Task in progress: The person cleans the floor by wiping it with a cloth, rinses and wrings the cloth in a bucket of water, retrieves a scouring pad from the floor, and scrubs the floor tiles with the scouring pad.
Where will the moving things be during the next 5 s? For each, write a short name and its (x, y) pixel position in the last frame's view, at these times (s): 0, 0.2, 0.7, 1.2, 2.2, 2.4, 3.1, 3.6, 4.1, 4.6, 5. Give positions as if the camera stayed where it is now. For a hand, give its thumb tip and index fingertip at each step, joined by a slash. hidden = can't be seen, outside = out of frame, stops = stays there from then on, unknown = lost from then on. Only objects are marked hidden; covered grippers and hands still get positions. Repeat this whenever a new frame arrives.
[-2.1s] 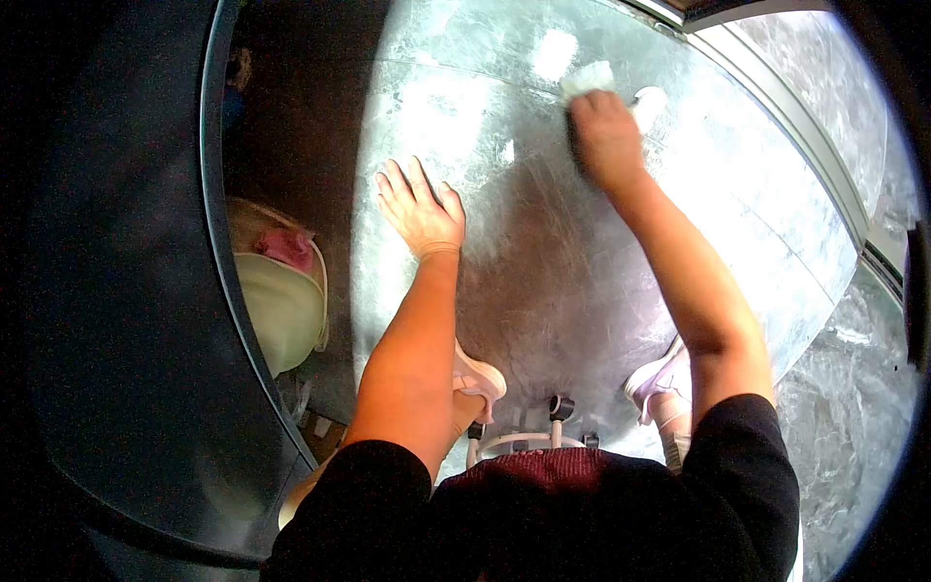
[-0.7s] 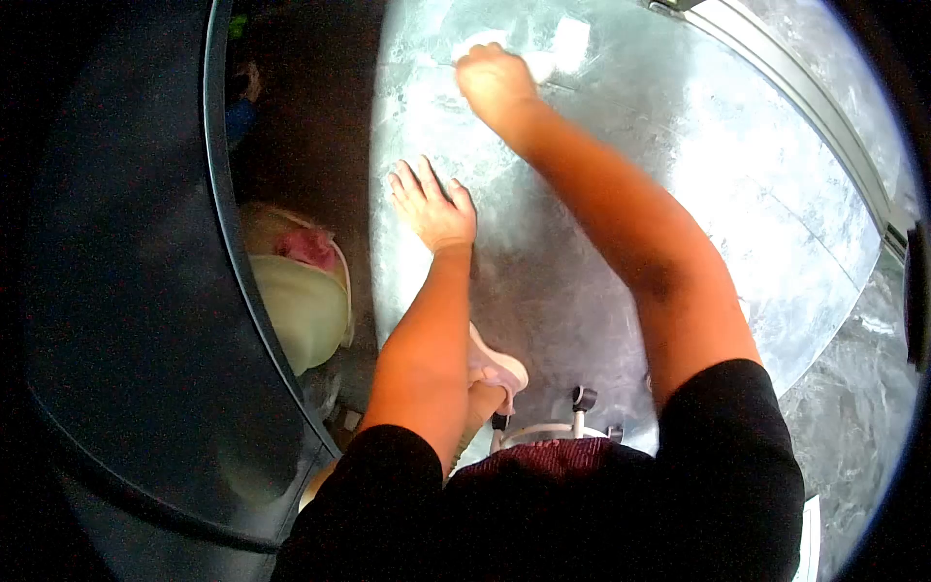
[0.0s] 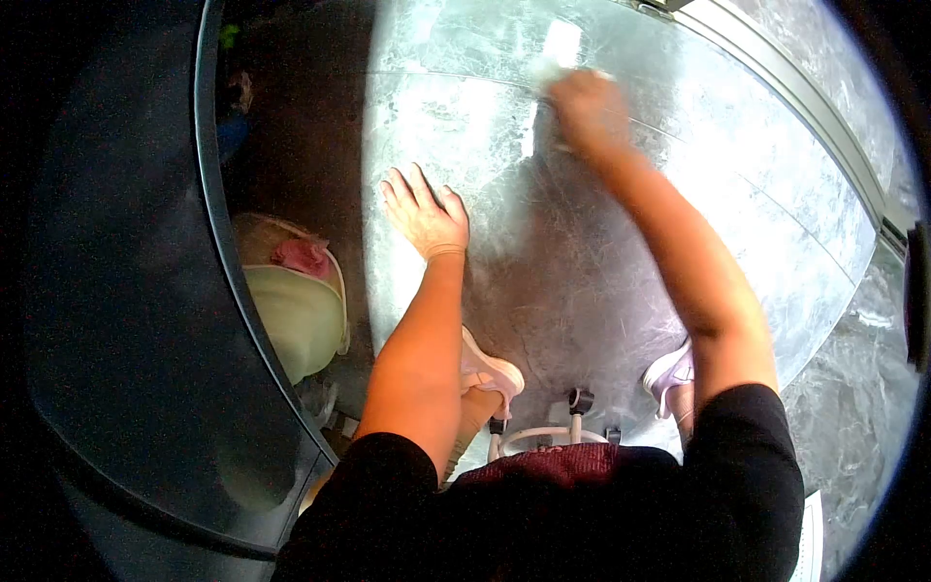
white cleaning cloth: (560, 76) (674, 123) (382, 40) (666, 59) (609, 80) (529, 52) (601, 78) (616, 101) (568, 87) (597, 82) (413, 60)
right hand: (565, 97)/(558, 93) (670, 142)/(670, 134) (365, 81)/(364, 80) (668, 68)/(670, 54) (608, 117)/(607, 109) (509, 88)/(500, 83) (590, 107)/(587, 102) (562, 100)/(555, 93) (516, 95)/(509, 91) (557, 105)/(554, 97) (459, 33)/(445, 35)

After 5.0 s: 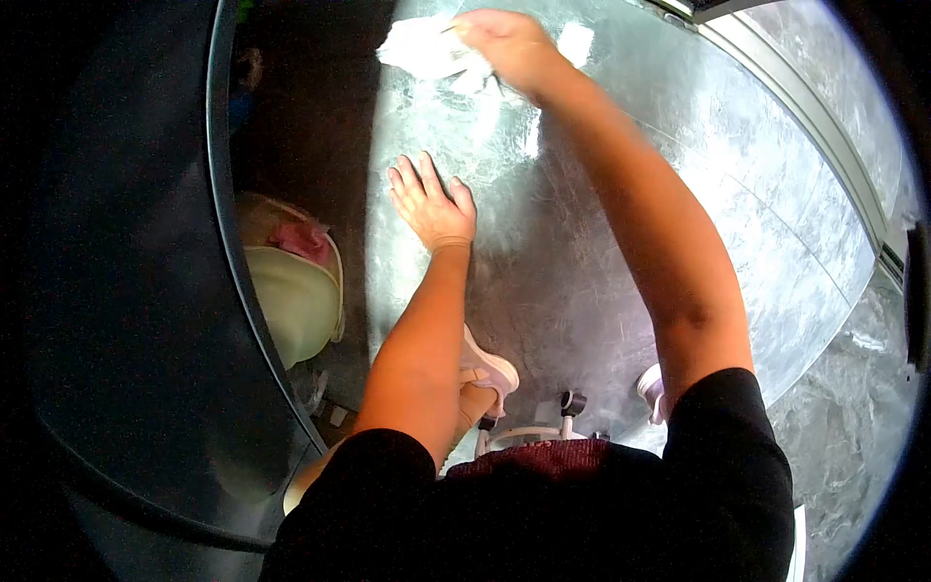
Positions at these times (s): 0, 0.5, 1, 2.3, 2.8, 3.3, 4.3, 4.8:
white cleaning cloth: (433, 49) (516, 26) (590, 49) (486, 29) (413, 138) (372, 85) (324, 154) (365, 246)
left hand: (454, 181)/(425, 155) (457, 178)/(428, 150) (454, 180)/(424, 153) (452, 181)/(420, 154) (416, 223)/(419, 209) (417, 74)/(387, 56) (355, 142)/(328, 127) (406, 262)/(375, 239)
right hand: (481, 26)/(467, 28) (482, 69)/(498, 32) (572, 100)/(575, 67) (498, 64)/(483, 34) (431, 178)/(406, 156) (654, 178)/(653, 152) (649, 187)/(649, 150) (648, 184)/(646, 152)

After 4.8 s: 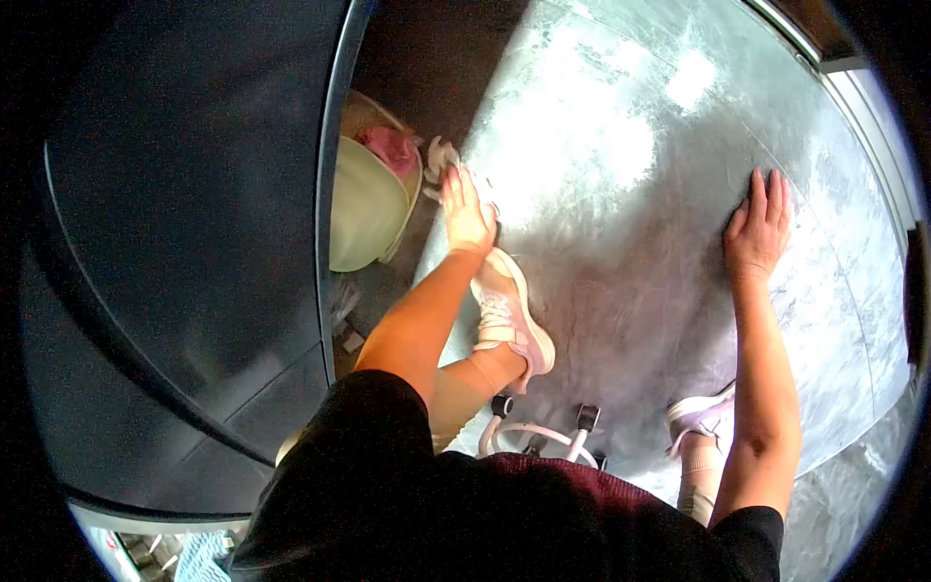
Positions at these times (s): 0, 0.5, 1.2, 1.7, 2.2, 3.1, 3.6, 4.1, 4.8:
white cleaning cloth: (448, 169) (484, 140) (581, 118) (534, 48) (506, 52) (675, 120) (660, 279) stops
left hand: (484, 201)/(460, 167) (525, 181)/(508, 141) (605, 180)/(607, 139) (575, 71)/(566, 44) (537, 54)/(526, 17) (681, 166)/(695, 141) (628, 298)/(620, 283) unknown
right hand: (751, 203)/(759, 169) (750, 202)/(759, 173) (748, 203)/(758, 170) (745, 207)/(756, 172) (744, 208)/(755, 173) (746, 204)/(756, 175) (781, 393)/(784, 365) (687, 516)/(686, 513) (663, 519)/(667, 513)

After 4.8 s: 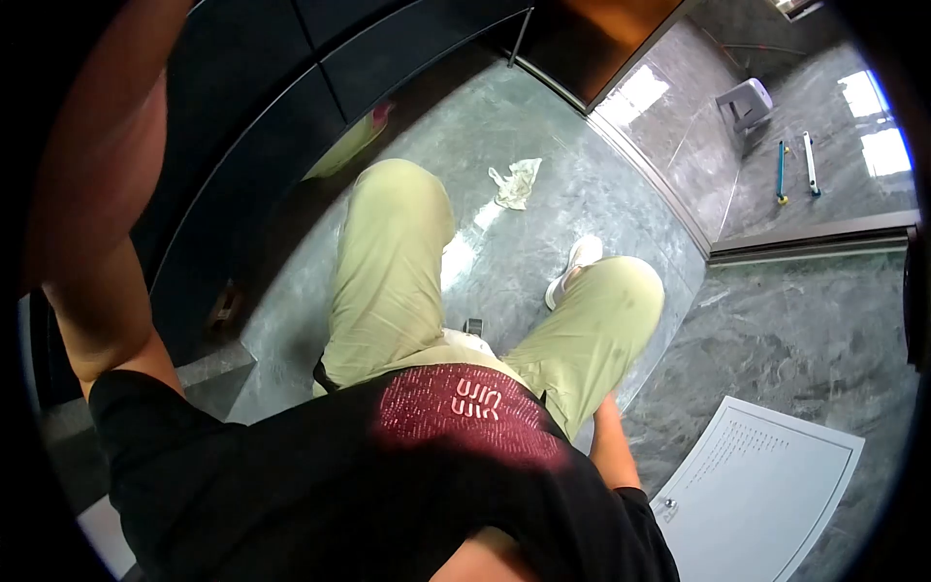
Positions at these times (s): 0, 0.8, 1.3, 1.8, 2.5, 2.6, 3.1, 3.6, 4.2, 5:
white cleaning cloth: (515, 183) (515, 183) (518, 179) (563, 172) (626, 199) (647, 218) (707, 370) (594, 577) (480, 527) hidden
white and blue bucket: hidden hidden hidden (478, 516) (478, 516) (478, 516) (478, 516) (478, 516) (478, 516) (459, 507)
left hand: (285, 135)/(289, 100) (477, 121)/(477, 120) (499, 180)/(507, 169) (498, 180)/(501, 183) (674, 183)/(671, 191) (695, 202)/(689, 209) (691, 277)/(693, 269) (653, 290)/(649, 287) (709, 359)/(708, 357) (497, 537)/(498, 535)
right hand: (582, 370)/(580, 375) (655, 290)/(655, 290) (530, 188)/(534, 196) (569, 173)/(568, 174) (673, 241)/(677, 218) (675, 251)/(678, 229) (720, 383)/(719, 375) outside (482, 532)/(476, 537) (479, 492)/(486, 489)

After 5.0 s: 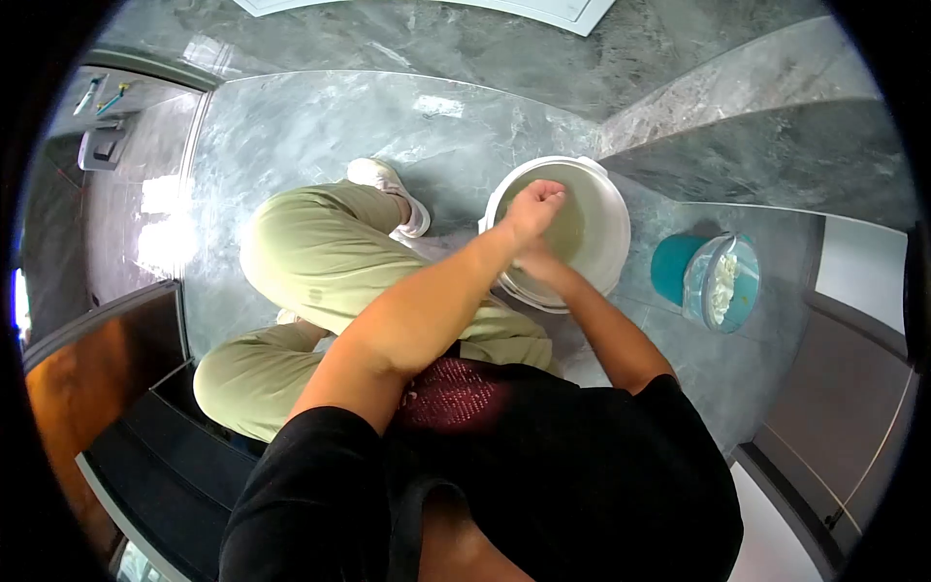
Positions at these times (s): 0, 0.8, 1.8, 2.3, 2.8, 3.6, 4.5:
white cleaning cloth: hidden (539, 214) (546, 225) (524, 200) (531, 225) (545, 222) (534, 238)
left hand: (560, 196)/(562, 190) (532, 191)/(518, 188) (540, 199)/(549, 220) (535, 186)/(518, 195) (527, 182)/(523, 204) (529, 183)/(535, 191) (524, 191)/(524, 208)
right hand: (503, 240)/(504, 223) (542, 222)/(549, 220) (562, 193)/(553, 206) (518, 210)/(520, 209) (539, 200)/(525, 205) (566, 199)/(558, 208) (539, 226)/(542, 222)

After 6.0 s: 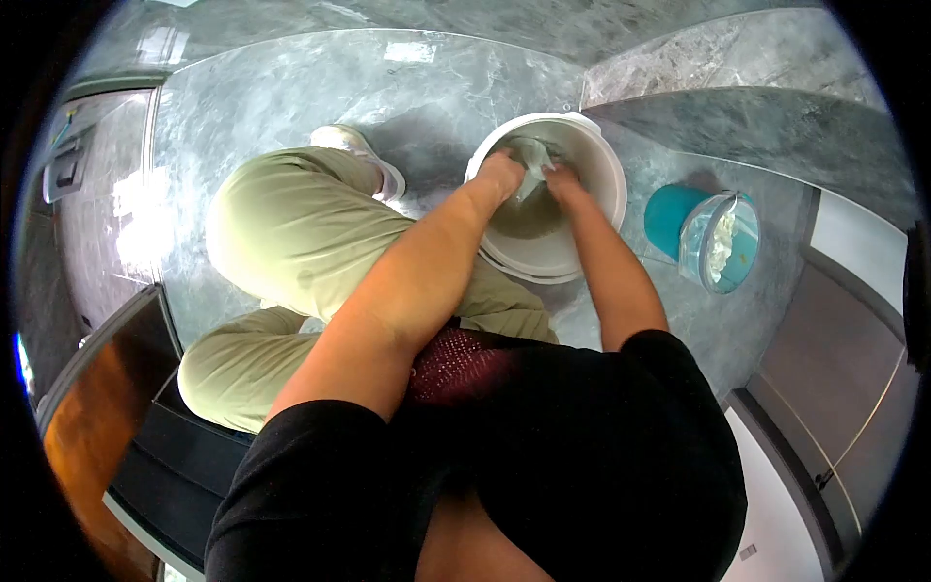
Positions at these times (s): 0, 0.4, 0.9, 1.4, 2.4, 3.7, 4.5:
white cleaning cloth: (531, 164) (545, 160) (546, 157) (539, 171) (552, 199) (564, 186) (534, 169)
left hand: (511, 167)/(512, 156) (515, 157)/(513, 168) (517, 152)/(513, 154) (520, 147)/(512, 163) (541, 160)/(544, 173) (566, 179)/(565, 184) (575, 209)/(561, 218)
right hand: (542, 166)/(547, 167) (560, 164)/(557, 160) (564, 164)/(565, 161) (543, 183)/(546, 180) (539, 172)/(534, 176) (565, 165)/(540, 158) (530, 156)/(522, 157)

